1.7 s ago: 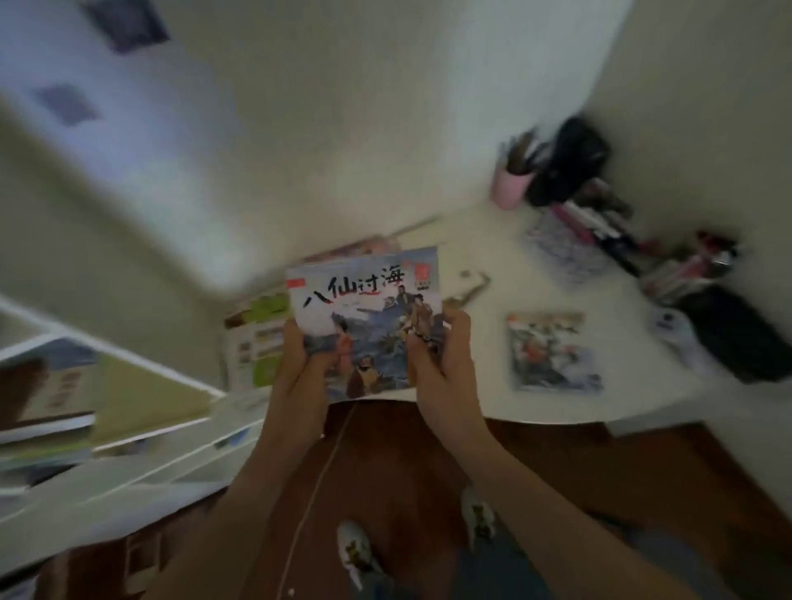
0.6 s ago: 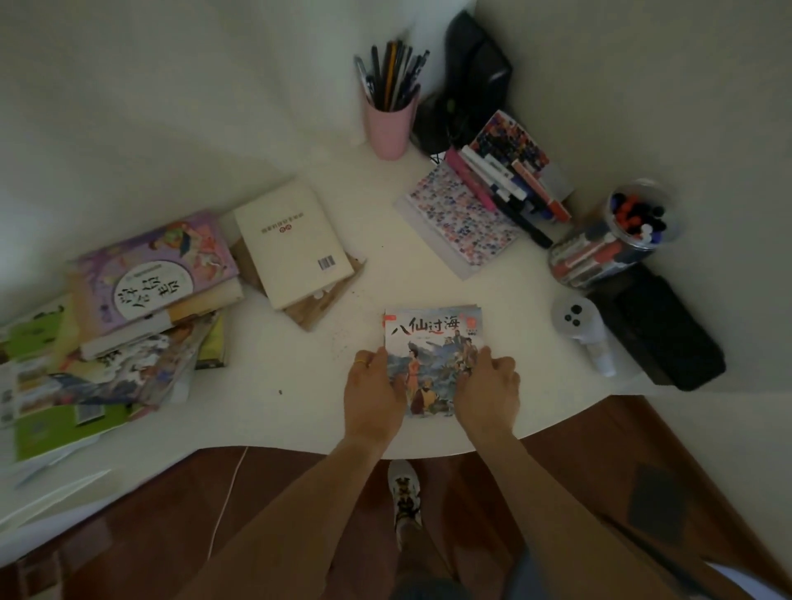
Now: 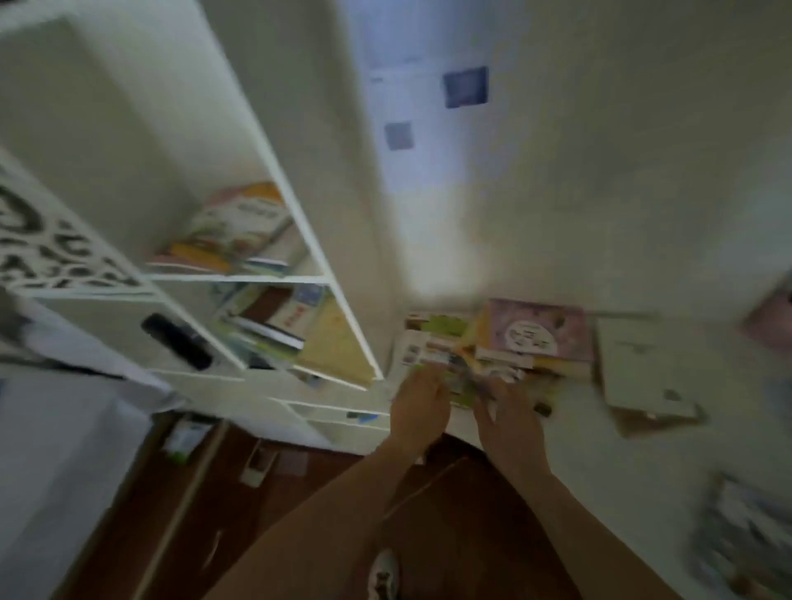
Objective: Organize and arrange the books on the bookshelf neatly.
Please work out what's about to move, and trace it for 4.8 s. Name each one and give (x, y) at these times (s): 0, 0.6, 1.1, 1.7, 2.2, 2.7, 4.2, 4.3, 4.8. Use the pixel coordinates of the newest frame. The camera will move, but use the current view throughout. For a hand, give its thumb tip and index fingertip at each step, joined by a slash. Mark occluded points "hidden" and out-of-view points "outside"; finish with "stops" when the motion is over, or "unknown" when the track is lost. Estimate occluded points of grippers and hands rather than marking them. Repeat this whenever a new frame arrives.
orange-topped bunch of 成语故事 books: (229, 228) (229, 228) (203, 226) (218, 222) (200, 146) (232, 169) (224, 188) (201, 175) (16, 54)
dark picture book 岳母刺字: hidden (117, 195) (117, 195) (117, 195) (117, 195) (117, 195) (176, 219) (168, 220) outside
left hand: (441, 377)/(442, 371) (172, 267)/(186, 266) (194, 211)/(190, 220) (199, 205)/(202, 214) (165, 157)/(166, 134) (200, 180)/(201, 167) (186, 215)/(187, 215) (175, 205)/(161, 196) outside
right hand: (475, 395)/(477, 378) (220, 251)/(222, 252) (207, 234)/(237, 211) (222, 217)/(223, 213) (216, 153)/(224, 129) (236, 171)/(244, 158) (221, 171)/(234, 158) (205, 166)/(207, 152) outside

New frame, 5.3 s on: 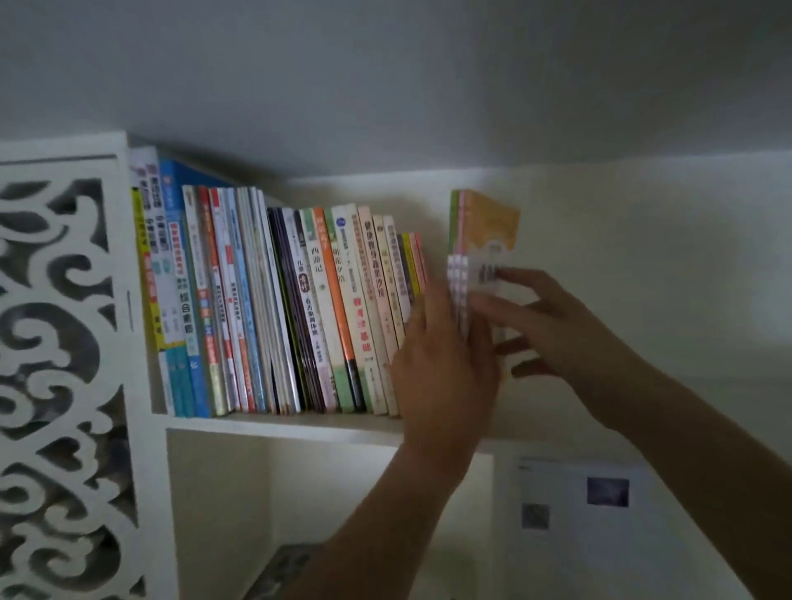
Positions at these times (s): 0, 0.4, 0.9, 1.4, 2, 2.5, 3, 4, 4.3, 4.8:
orange-topped bunch of 成语故事 books: (480, 272) (441, 300) (443, 317) (444, 372) stops
dark picture book 岳母刺字: (285, 574) (285, 574) (285, 574) (285, 574) (281, 567) (322, 582) outside outside outside hidden
left hand: (480, 301)/(460, 290) (463, 365)/(435, 299) (447, 364)/(431, 300) outside/(279, 578) outside (322, 591)/(325, 565) outside outside outside outside
right hand: (473, 293)/(486, 269) (439, 339)/(448, 313) (437, 345)/(446, 324) outside (323, 578)/(333, 571) outside outside outside outside outside

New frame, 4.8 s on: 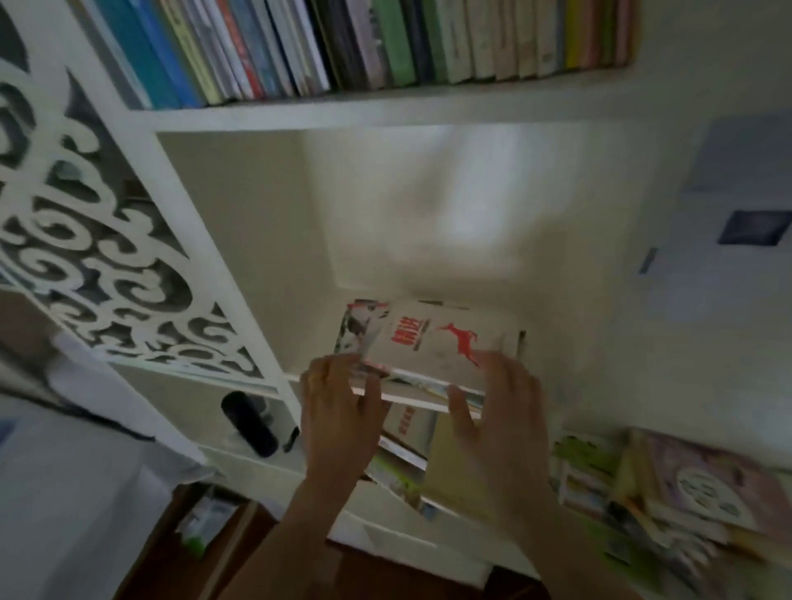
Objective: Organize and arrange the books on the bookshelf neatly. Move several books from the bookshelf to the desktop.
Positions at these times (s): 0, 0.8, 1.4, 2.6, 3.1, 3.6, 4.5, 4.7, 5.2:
bunch of books with white red-deer cover 精进: (443, 346) (445, 295) (457, 301) outside outside outside outside stops
left hand: (367, 377)/(357, 366) (318, 321)/(338, 342) (424, 316)/(415, 272) unknown
right hand: (456, 386)/(479, 358) (489, 286)/(492, 293) (462, 307)/(486, 259) unknown

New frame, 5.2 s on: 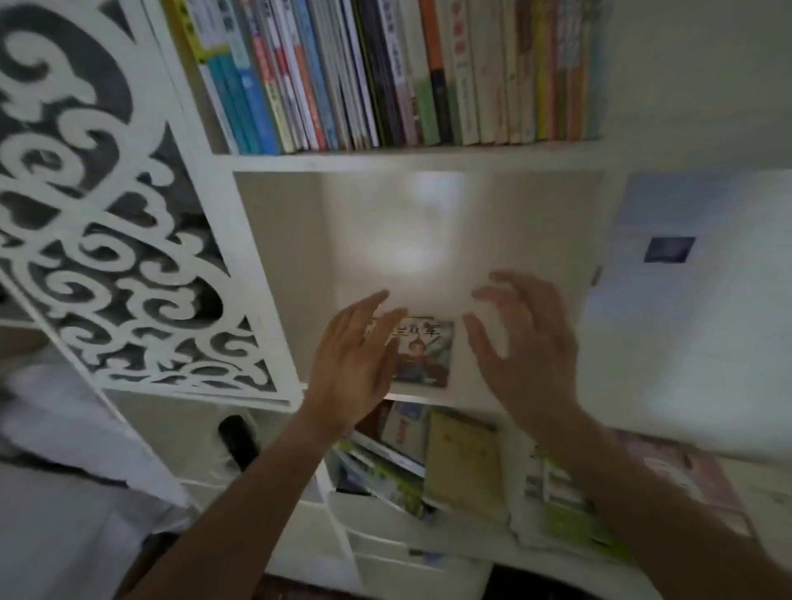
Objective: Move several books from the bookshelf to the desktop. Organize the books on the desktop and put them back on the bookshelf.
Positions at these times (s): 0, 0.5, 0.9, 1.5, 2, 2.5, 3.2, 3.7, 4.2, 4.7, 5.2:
picture book 木兰从军: (418, 351) (389, 343) (409, 314) (419, 332) (656, 534) outside outside outside outside outside outside
left hand: (393, 336)/(397, 309) (363, 336)/(354, 347) (386, 339)/(385, 312) (402, 344)/(393, 320) (604, 528)/(606, 491) outside outside outside outside outside (686, 542)/(669, 534)
right hand: (476, 308)/(483, 292) (408, 343)/(434, 344) (414, 336)/(437, 333) (446, 345)/(454, 328) (704, 579)/(704, 553) outside outside outside outside outside (763, 506)/(762, 531)

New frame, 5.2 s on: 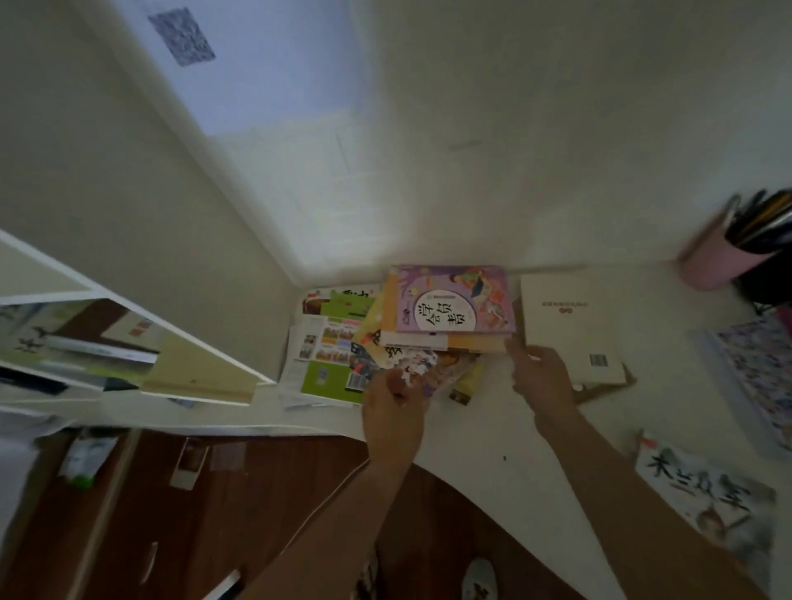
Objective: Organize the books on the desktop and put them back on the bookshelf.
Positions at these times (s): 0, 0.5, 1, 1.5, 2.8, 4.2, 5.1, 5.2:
bunch of books with purple cover on top: (449, 303) (448, 298) (526, 414) (532, 425) (471, 486) (456, 409) (457, 398) (458, 394)
cream paperback book: (572, 328) (572, 328) (572, 328) (572, 328) (511, 436) (482, 504) (467, 408) (467, 404)
brown book with portrait cover: (604, 390) (604, 390) (604, 390) (604, 390) (604, 390) (565, 394) (516, 491) (520, 465)
picture book 大闹天宫: hidden hidden hidden hidden hidden (523, 429) (570, 418) (592, 380)
left hand: (413, 384)/(403, 378) (404, 352)/(394, 359) (493, 421)/(487, 374) (505, 450)/(504, 424) (464, 430)/(478, 438) (481, 438)/(480, 433) (479, 432)/(476, 430) (477, 433)/(477, 432)
right hand: (502, 331)/(512, 354) (474, 304)/(482, 309) (576, 418)/(583, 379) (559, 438)/(556, 413) (526, 480)/(544, 460) (513, 498)/(512, 464) (607, 428)/(618, 443) (634, 385)/(642, 405)

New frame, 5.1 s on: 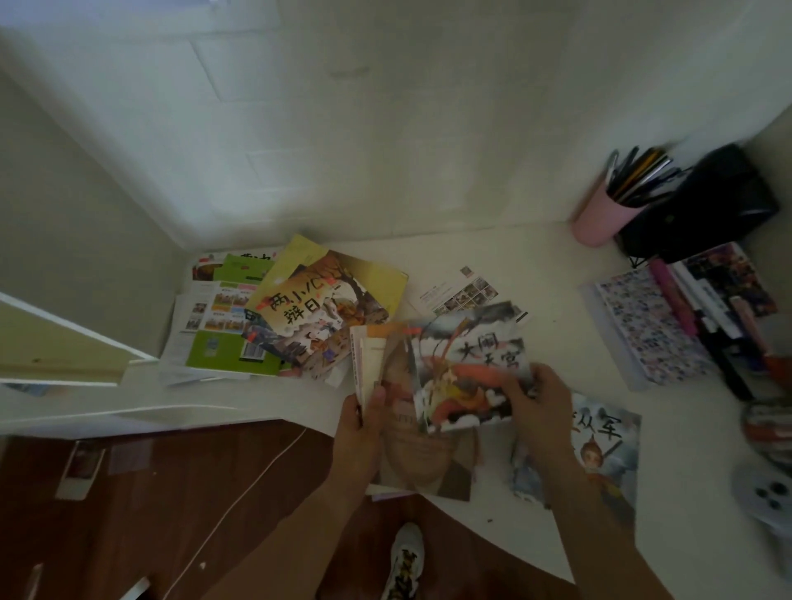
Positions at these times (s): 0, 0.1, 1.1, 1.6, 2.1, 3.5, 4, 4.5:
bunch of books with purple cover on top: (363, 359) (364, 355) (370, 349) (368, 345) (368, 347) (469, 288) hidden hidden
cream paperback book: (372, 369) (374, 364) (382, 362) (378, 357) (377, 363) (462, 316) hidden hidden
brown book with portrait cover: (421, 445) (435, 416) (495, 409) (460, 359) (468, 410) (425, 454) hidden hidden
picture book 大闹天宫: (470, 369) (489, 329) (600, 467) (551, 462) (551, 462) (551, 462) hidden hidden
picture book with olive front and white back: (464, 297) (464, 297) (464, 297) (475, 297) (641, 478) (671, 510) hidden hidden
left hand: (380, 390)/(381, 390) (379, 390)/(382, 391) (383, 387)/(383, 396) (380, 389)/(385, 390) (395, 386)/(383, 391) (422, 402)/(404, 328) unknown
right hand: (503, 374)/(513, 388) (526, 330)/(532, 349) (626, 481)/(684, 516) (481, 320)/(514, 315) (566, 503)/(600, 489) (485, 405)/(514, 329) unknown

